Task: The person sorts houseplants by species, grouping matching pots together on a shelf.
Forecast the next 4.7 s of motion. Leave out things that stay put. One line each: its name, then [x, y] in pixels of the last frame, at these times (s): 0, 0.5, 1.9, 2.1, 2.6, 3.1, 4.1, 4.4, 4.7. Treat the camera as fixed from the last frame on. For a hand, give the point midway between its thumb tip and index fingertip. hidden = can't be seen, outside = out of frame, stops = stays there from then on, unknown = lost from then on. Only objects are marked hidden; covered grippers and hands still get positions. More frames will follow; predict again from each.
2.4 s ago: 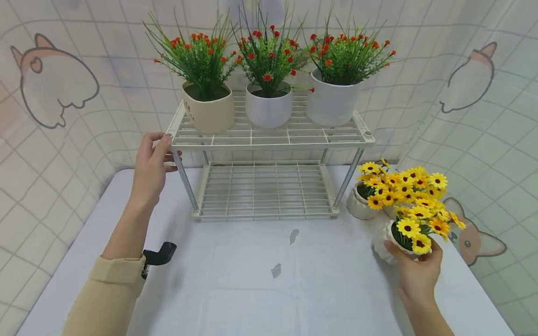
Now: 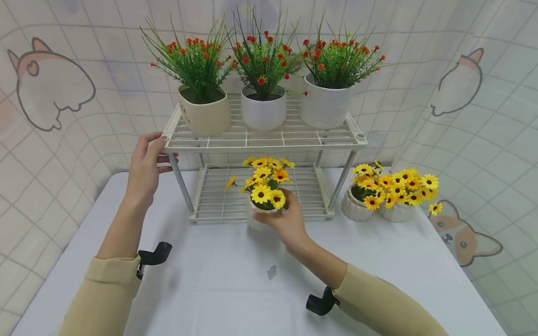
yellow daisies in white pot: [265, 194] [237, 190] [217, 185] [215, 182] stops
right hand: [265, 200] [239, 196] [225, 195] [222, 193] [218, 191] [226, 205] [304, 213] [339, 209] [364, 213]

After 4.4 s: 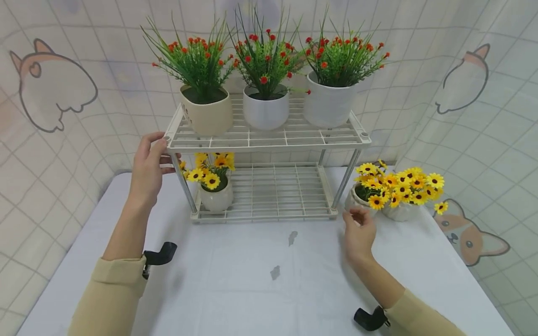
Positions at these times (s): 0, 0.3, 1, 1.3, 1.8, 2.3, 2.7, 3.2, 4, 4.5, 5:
yellow daisies in white pot: [367, 192] [367, 192] [367, 192] [368, 193] [368, 193] [368, 193] [367, 193] [367, 196] [365, 208] [346, 213] [319, 210]
right hand: [343, 209] [368, 212] [373, 202] [369, 197] [366, 195] [365, 195] [364, 193] [371, 198] [359, 205] [336, 212] [311, 209]

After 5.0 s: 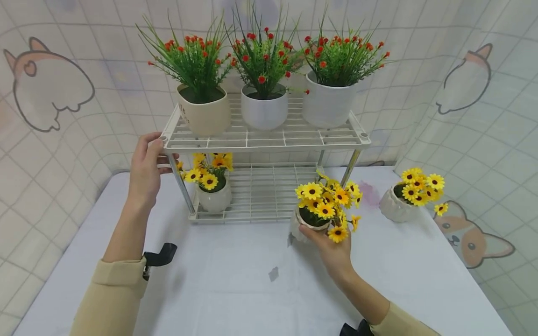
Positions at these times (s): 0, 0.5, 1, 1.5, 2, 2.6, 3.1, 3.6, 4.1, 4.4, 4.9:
yellow daisies in white pot: [318, 211] [295, 198] [280, 190] [272, 186] [268, 183] [263, 181] stops
right hand: [309, 210] [287, 199] [274, 193] [269, 188] [270, 193] [265, 189] [273, 200] [295, 216] [346, 208] [374, 207] [398, 205]

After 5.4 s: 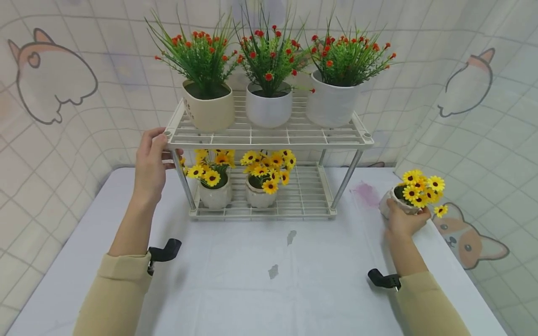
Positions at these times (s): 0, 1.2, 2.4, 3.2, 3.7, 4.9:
yellow daisies in white pot: [409, 195] [407, 197] [385, 202] [351, 207] [332, 203] [312, 182]
right hand: [402, 200] [398, 194] [377, 201] [343, 206] [326, 203] [305, 183]

